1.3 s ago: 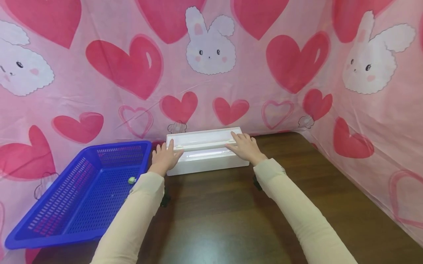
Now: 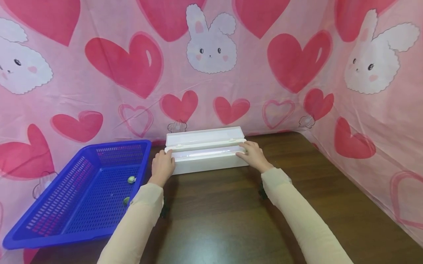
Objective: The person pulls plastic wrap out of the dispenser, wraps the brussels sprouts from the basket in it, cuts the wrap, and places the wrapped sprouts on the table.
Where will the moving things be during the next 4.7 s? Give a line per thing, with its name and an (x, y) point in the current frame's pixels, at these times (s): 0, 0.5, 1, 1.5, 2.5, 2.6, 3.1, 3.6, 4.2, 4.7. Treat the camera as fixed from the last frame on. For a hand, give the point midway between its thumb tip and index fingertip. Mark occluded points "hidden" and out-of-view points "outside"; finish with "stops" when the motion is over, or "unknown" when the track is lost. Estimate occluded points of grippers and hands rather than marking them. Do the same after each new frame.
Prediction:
left hand: (171, 156) (172, 157) (172, 156) (170, 155) (168, 151) (167, 151) (165, 148) (164, 147) (162, 146) (160, 144)
right hand: (238, 150) (241, 151) (243, 150) (244, 147) (246, 142) (246, 142) (248, 138) (249, 137) (250, 137) (251, 135)

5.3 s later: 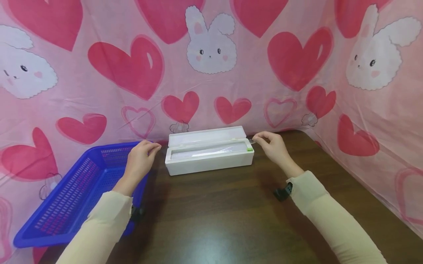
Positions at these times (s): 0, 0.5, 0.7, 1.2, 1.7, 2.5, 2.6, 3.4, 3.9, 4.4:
clear plastic wrap sheet: (208, 149) (208, 150) (207, 151) (207, 154) (207, 158) (211, 173) (211, 175) (213, 186) (213, 188) (213, 190)
left hand: (158, 147) (155, 150) (154, 151) (151, 157) (150, 164) (157, 188) (158, 192) (168, 216) (171, 217) (174, 217)
right hand: (255, 138) (257, 142) (258, 143) (260, 151) (263, 158) (267, 175) (267, 178) (264, 200) (257, 203) (255, 203)

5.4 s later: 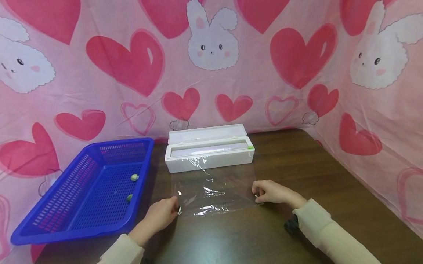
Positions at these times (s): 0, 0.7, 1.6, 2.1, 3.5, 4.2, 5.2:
left hand: (175, 213) (176, 204) (174, 201) (183, 199) (123, 147) (119, 164) (130, 192)
right hand: (256, 199) (254, 194) stops

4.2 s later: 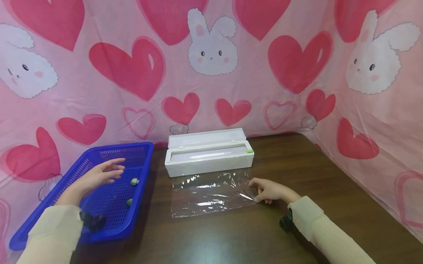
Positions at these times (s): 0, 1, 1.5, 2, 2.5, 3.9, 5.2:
green brussels sprout: (130, 202) (130, 202) (130, 201) (131, 196) (130, 188) (159, 154) (210, 173)
left hand: (119, 167) (130, 195) (126, 202) (128, 198) (127, 190) (156, 155) (208, 174)

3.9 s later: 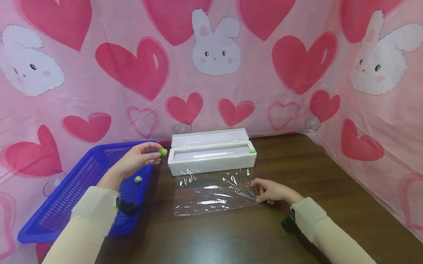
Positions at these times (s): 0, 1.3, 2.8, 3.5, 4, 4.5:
green brussels sprout: (163, 153) (212, 172) (219, 192) stops
left hand: (159, 154) (211, 173) (219, 194) (200, 196) (187, 203) (181, 214)
right hand: (254, 195) (255, 195) (255, 195) (255, 194) (257, 197) (260, 205)

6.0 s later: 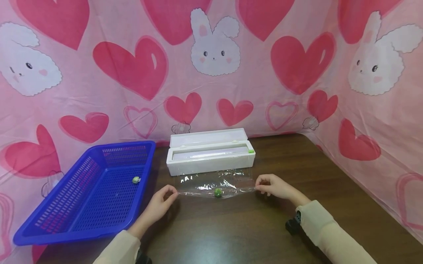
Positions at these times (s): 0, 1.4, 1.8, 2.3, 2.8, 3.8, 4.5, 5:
left hand: (176, 196) (180, 198) (180, 199) (182, 201) (181, 200) (196, 203) (192, 201) (216, 195)
right hand: (257, 190) (254, 186) (254, 188) (256, 191) (259, 187) (260, 179) (234, 187) (220, 193)

